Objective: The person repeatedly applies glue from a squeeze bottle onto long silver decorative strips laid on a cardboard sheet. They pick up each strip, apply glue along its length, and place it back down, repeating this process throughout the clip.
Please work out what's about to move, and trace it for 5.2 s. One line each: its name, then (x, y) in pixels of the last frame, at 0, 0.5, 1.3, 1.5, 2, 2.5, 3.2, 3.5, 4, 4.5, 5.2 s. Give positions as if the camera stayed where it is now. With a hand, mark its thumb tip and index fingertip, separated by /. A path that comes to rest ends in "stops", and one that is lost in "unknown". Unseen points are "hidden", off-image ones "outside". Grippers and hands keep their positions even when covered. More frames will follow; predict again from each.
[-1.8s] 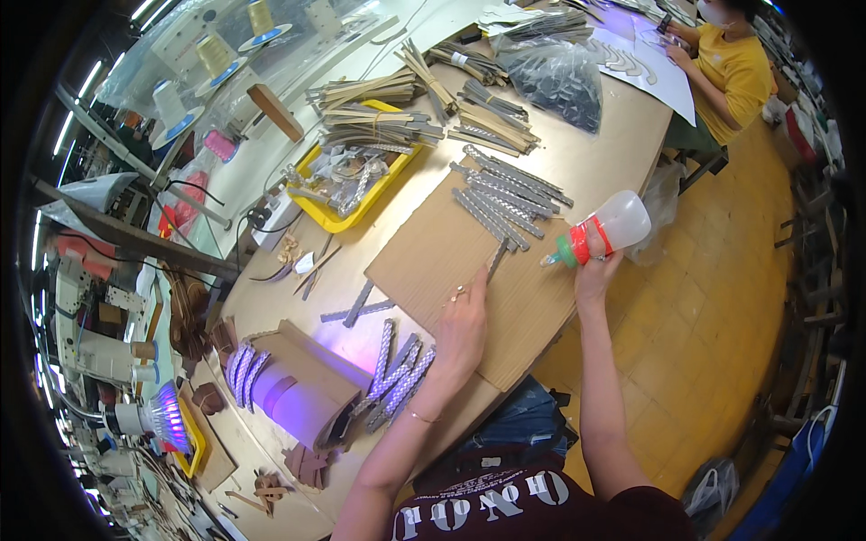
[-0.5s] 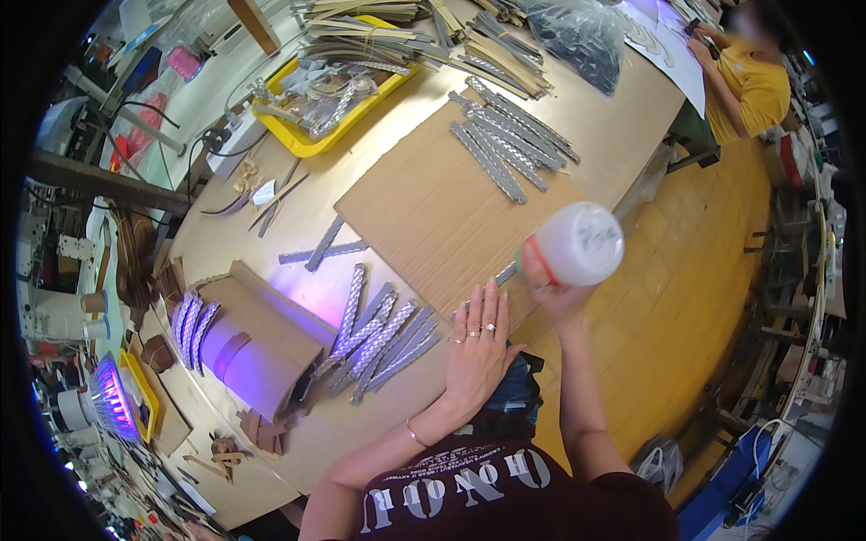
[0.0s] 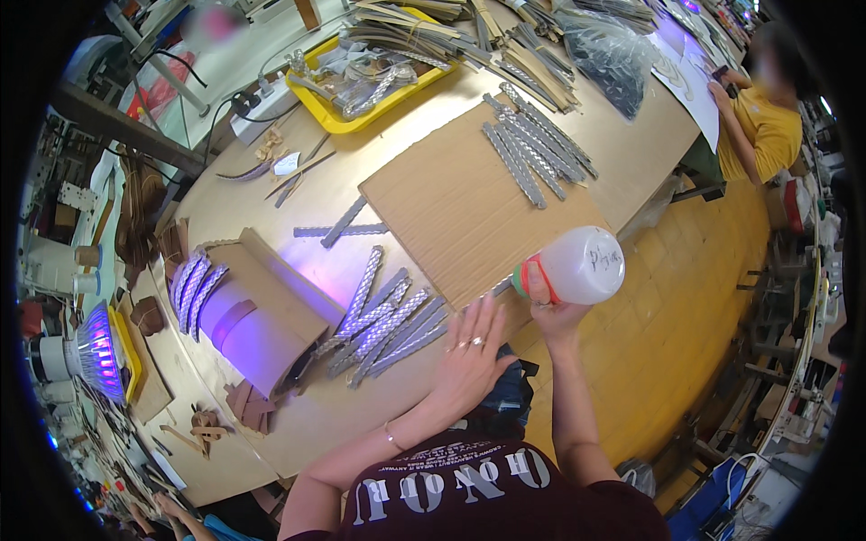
glue squeeze bottle with green cap: (572, 269) (521, 294) (523, 298) (545, 289) (642, 225) (626, 205) (621, 204) (622, 203) (614, 205) (622, 239) (596, 237)
silver braided strip: (498, 288) (491, 293) (481, 301) (479, 303) (508, 284) (491, 293) (432, 333) (432, 333) hidden hidden hidden
silver braided strip: (507, 164) (507, 164) (507, 164) (507, 164) (507, 164) (507, 164) (506, 158) (507, 195) (507, 284) (530, 267) (515, 287)
left hand: (512, 358)/(494, 306) (489, 359)/(461, 310) unknown
right hand: (527, 265)/(540, 261) (472, 308)/(492, 278) (476, 304)/(489, 285) (500, 292)/(510, 281) (655, 213)/(641, 209) (640, 201)/(625, 190) (635, 199)/(620, 186) (635, 200)/(620, 186) (613, 201)/(614, 189) (586, 236)/(609, 225) (557, 233)/(572, 228)

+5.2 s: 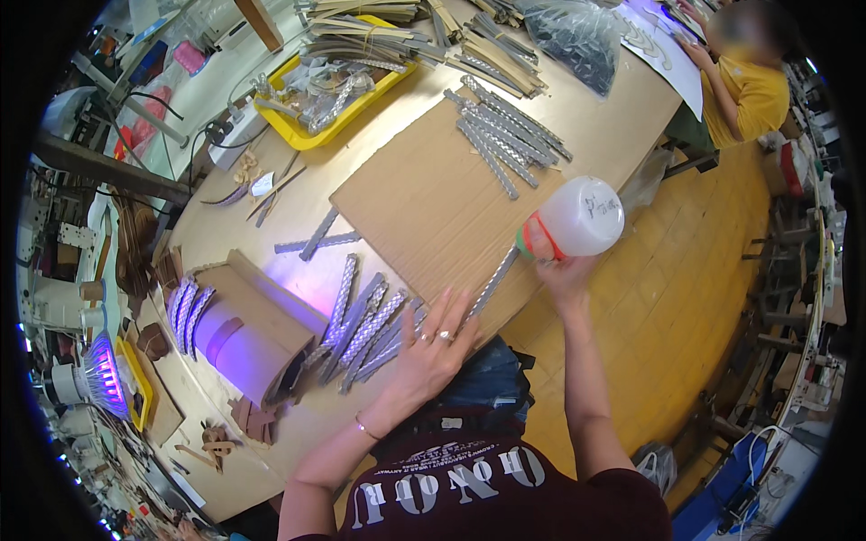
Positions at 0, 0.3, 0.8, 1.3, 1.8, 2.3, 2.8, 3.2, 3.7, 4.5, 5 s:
glue squeeze bottle with green cap: (571, 222) (559, 242) (538, 285) (535, 296) (563, 246) (546, 264) (616, 189) (609, 183) (608, 186) (588, 197) (550, 166)
silver braided strip: (494, 281) (488, 290) (493, 285) (497, 278) (491, 290) (484, 300) (499, 280) (495, 290) hidden hidden hidden
silver braided strip: (489, 160) (489, 160) (489, 160) (489, 160) (489, 160) (489, 160) (489, 160) (489, 160) (489, 160) (470, 245) (501, 259)
left hand: (473, 332)/(475, 313) (463, 345)/(465, 325) (458, 349)/(462, 331) (465, 348)/(463, 328) (466, 349)/(463, 326) (467, 349)/(461, 326) (481, 339)/(469, 316) (470, 312)/(461, 308) (456, 281)/(444, 254) (469, 292)/(460, 275) (484, 307)/(477, 289)
right hand: (529, 222)/(545, 215) (513, 246)/(526, 236) (485, 300)/(495, 284) (486, 307)/(495, 296) (514, 254)/(528, 244) (496, 274)/(506, 265) (623, 183)/(610, 173) (612, 177)/(607, 169) (613, 180)/(606, 172) (600, 188)/(572, 171) (565, 154)/(533, 143)

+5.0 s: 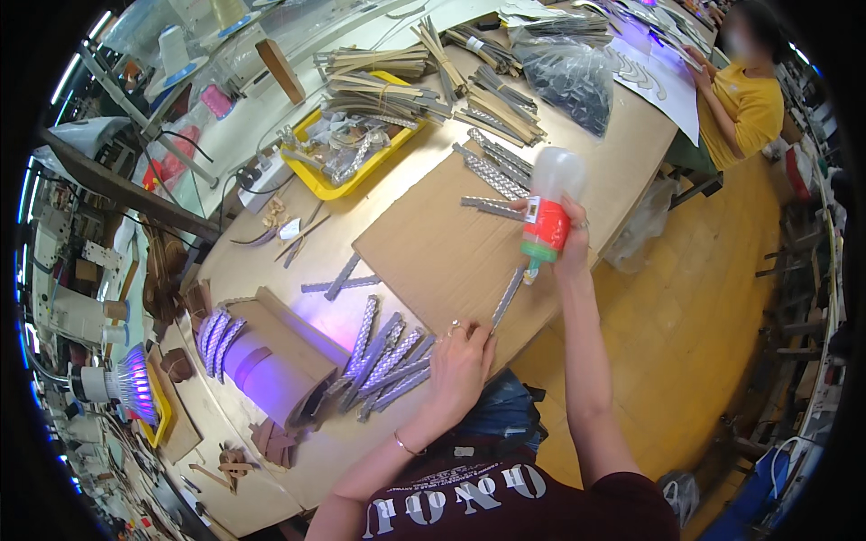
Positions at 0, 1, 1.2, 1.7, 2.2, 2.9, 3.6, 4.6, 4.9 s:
glue squeeze bottle with green cap: (549, 210) (575, 258) (579, 253) (577, 252) (542, 320) (588, 247) (593, 258) (607, 233) (609, 234)
silver braided strip: (507, 298) (514, 299) (508, 301) (503, 309) (536, 273) (506, 304) (507, 303) (512, 300) (496, 315)
left hand: (493, 343)/(486, 326) (509, 324)/(520, 294) (500, 342)/(503, 318) (478, 367)/(474, 345) (480, 366)/(474, 348) (482, 366)/(473, 341) (482, 365)/(473, 342) (495, 337)/(479, 319) (476, 344)/(469, 336)
right hand: (562, 198)/(534, 189) (541, 261)/(568, 242) (537, 263)/(570, 239) (546, 256)/(563, 242) (493, 342)/(523, 301) (552, 254)/(581, 233) (600, 249)/(588, 239) (628, 223)/(597, 208) (630, 226)/(598, 207)

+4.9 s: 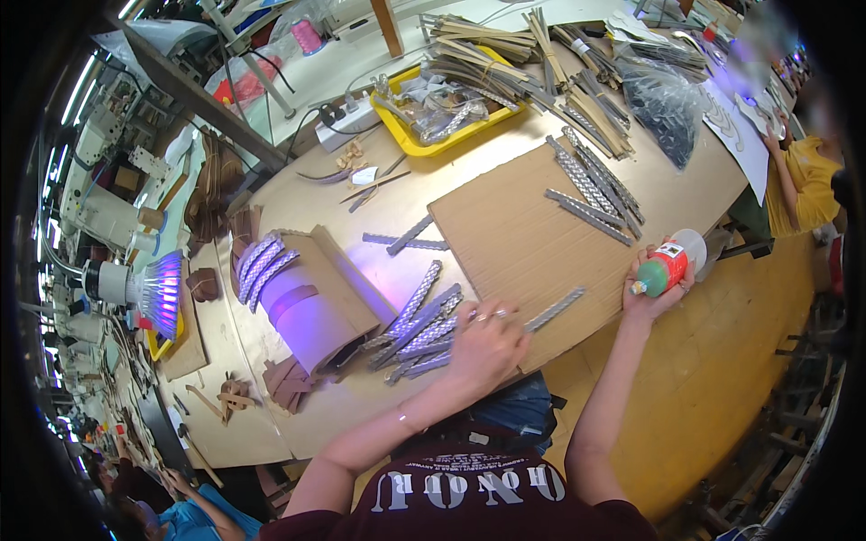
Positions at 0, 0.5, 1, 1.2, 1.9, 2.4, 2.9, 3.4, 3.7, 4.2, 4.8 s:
glue squeeze bottle with green cap: (670, 264) (664, 265) (663, 264) (661, 272) (653, 273) (568, 297) (645, 279) (678, 275) (638, 279) (627, 280) (659, 274)
silver braided strip: (595, 225) (595, 225) (593, 249) (569, 288) (558, 294) (558, 292) (559, 290) (559, 288) (556, 292) (546, 297) (517, 281)
left hand: (523, 335)/(520, 325) (484, 304)/(485, 277) (566, 258)/(570, 238) (544, 323)/(544, 283) (524, 354)/(511, 301) (526, 350)/(512, 303) unknown
right hand: (690, 262)/(665, 236) (687, 267)/(666, 241) (684, 265)/(662, 239) (682, 274)/(663, 251) (629, 263)/(643, 261) (517, 309)/(582, 277) (617, 272)/(645, 265) (690, 266)/(686, 259) (606, 273)/(643, 264) (645, 274)/(633, 264) (685, 273)/(665, 259)

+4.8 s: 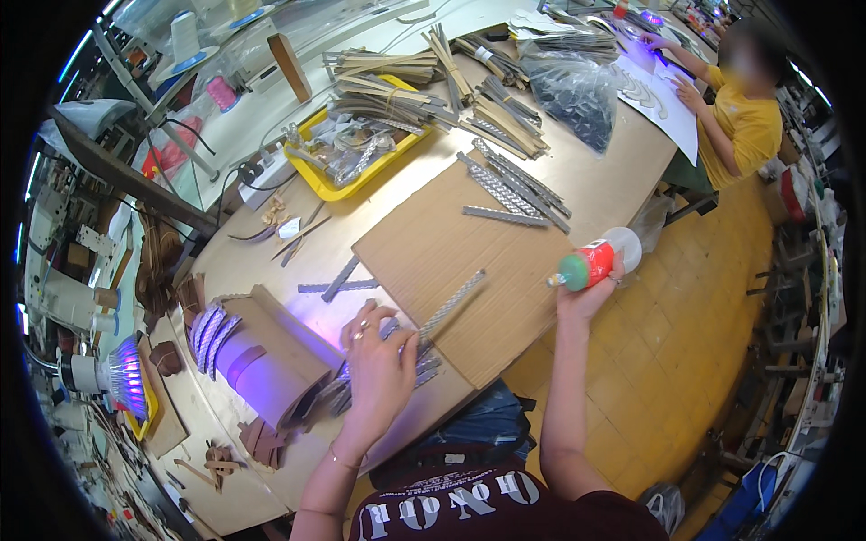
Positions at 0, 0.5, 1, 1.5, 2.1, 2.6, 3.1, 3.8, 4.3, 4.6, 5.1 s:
glue squeeze bottle with green cap: (597, 261) (597, 262) (595, 263) (541, 352) (529, 355) (557, 332) (608, 289) (583, 289) (550, 288) (526, 293) (573, 287)
silver braided strip: (506, 216) (506, 216) (500, 250) (487, 298) (489, 300) (485, 301) (496, 303) (496, 304) (481, 306) (468, 308) (487, 304)
left hand: (409, 343)/(407, 336) (410, 397)/(404, 372) (506, 289)/(487, 242) (504, 348)/(479, 298) (499, 356)/(479, 303) (505, 348)/(498, 303) (519, 346)/(508, 301) (519, 349)/(499, 302) (490, 352)/(461, 309) stops
right hand: (624, 254)/(601, 245) (620, 256)/(598, 246) (619, 259)/(595, 245) (556, 352)/(520, 313) (521, 367)/(521, 315) (571, 325)/(549, 291) (586, 283)/(608, 273) (547, 285)/(570, 276) (512, 286)/(529, 277) (483, 300)/(502, 284) (547, 280)/(564, 275)

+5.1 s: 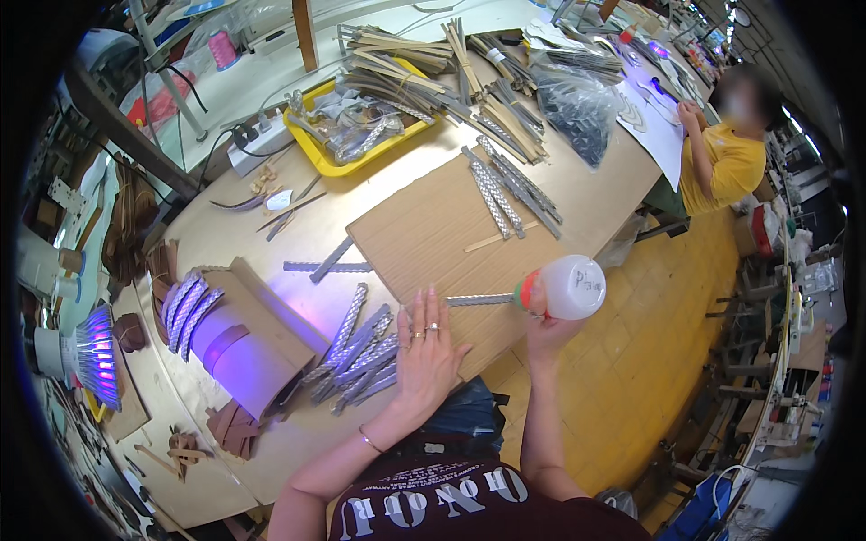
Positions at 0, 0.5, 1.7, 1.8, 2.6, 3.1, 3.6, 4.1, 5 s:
glue squeeze bottle with green cap: (562, 289) (594, 247) (582, 249) (582, 249) (590, 268) (564, 247) (563, 254) (524, 270) (530, 299)
silver braided strip: (490, 200) (490, 200) (481, 218) (479, 210) (482, 284) (478, 289) (481, 288) (462, 298) (477, 292)
left hand: (467, 347)/(442, 303) (461, 313)/(450, 284) (472, 239)/(483, 226) (471, 239)/(481, 227) (476, 366)/(454, 314) (498, 363)/(475, 311) (503, 361)/(480, 307) (478, 358)/(443, 308) (451, 326)/(446, 304)
right hand: (538, 281)/(553, 277) (614, 241)/(590, 231) (605, 248)/(580, 229) (605, 249)/(580, 230) (584, 264)/(589, 258) (540, 244)/(557, 238) (527, 255)/(572, 242) (483, 277)/(513, 256) (520, 302)/(523, 266)

